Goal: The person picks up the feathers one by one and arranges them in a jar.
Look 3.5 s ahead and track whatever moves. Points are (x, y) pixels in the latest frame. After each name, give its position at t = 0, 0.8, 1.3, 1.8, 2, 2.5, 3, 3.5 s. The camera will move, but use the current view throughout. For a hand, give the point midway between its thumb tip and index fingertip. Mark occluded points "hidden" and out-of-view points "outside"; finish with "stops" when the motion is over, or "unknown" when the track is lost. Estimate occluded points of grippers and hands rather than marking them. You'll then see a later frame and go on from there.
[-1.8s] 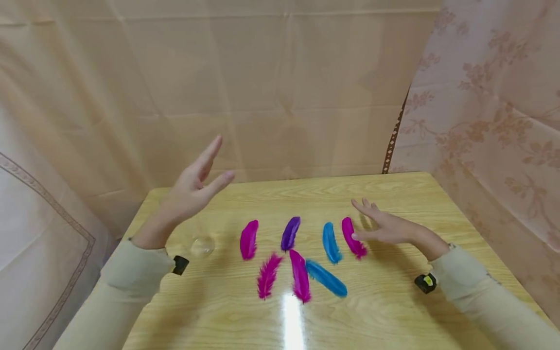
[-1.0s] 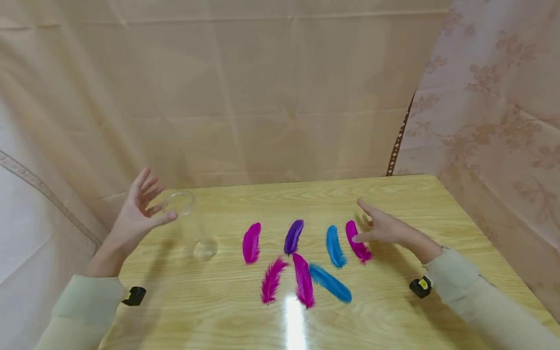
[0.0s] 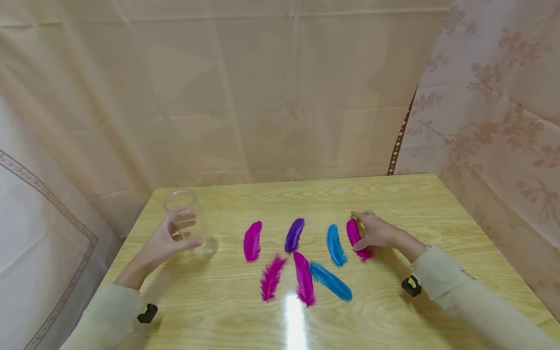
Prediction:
magenta feather: (357, 240) (357, 241) (362, 244) (363, 243) (360, 241) (348, 236) (334, 229) (312, 222)
right hand: (352, 231) (351, 234) (354, 231) (355, 229) (353, 226) (339, 219) (328, 213) (308, 207)

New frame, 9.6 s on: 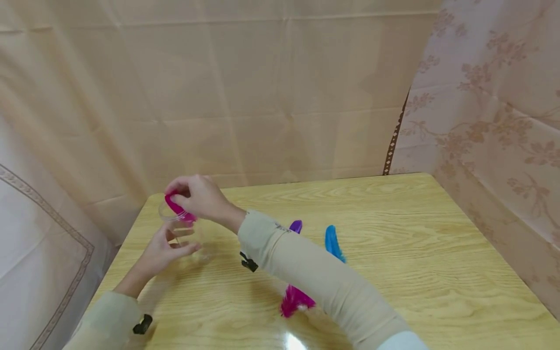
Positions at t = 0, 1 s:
magenta feather: (179, 209) (197, 243)

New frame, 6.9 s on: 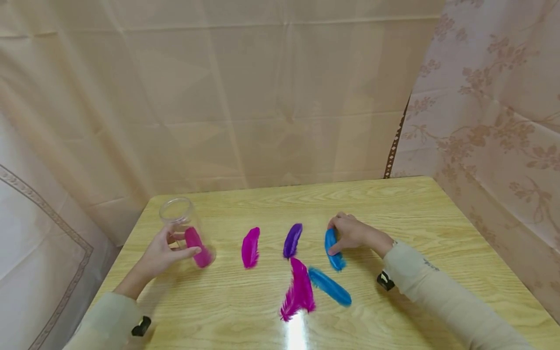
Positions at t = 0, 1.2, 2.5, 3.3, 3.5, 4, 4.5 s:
blue feather: (333, 250) (333, 249) (333, 249) (324, 232) (323, 230) (320, 229) (310, 223)
right hand: (328, 241) (327, 241) (328, 243) (321, 225) (320, 224) (316, 222) (305, 215)

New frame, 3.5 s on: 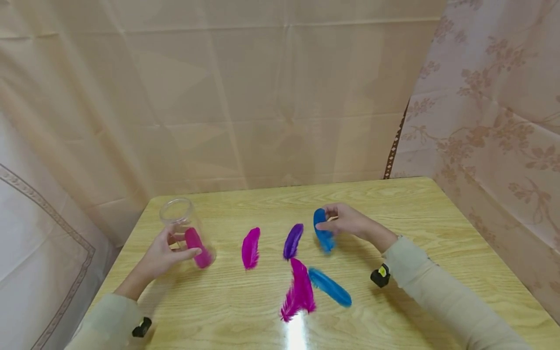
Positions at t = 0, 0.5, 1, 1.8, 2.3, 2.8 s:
blue feather: (323, 230) (320, 229) (310, 223) (297, 219) (282, 219) (274, 219)
right hand: (320, 224) (316, 223) (305, 216) (292, 209) (276, 211) (268, 210)

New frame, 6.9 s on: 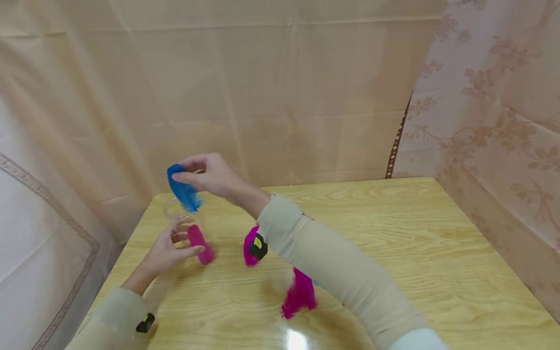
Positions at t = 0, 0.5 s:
blue feather: (182, 189) (168, 195)
right hand: (174, 175) (160, 183)

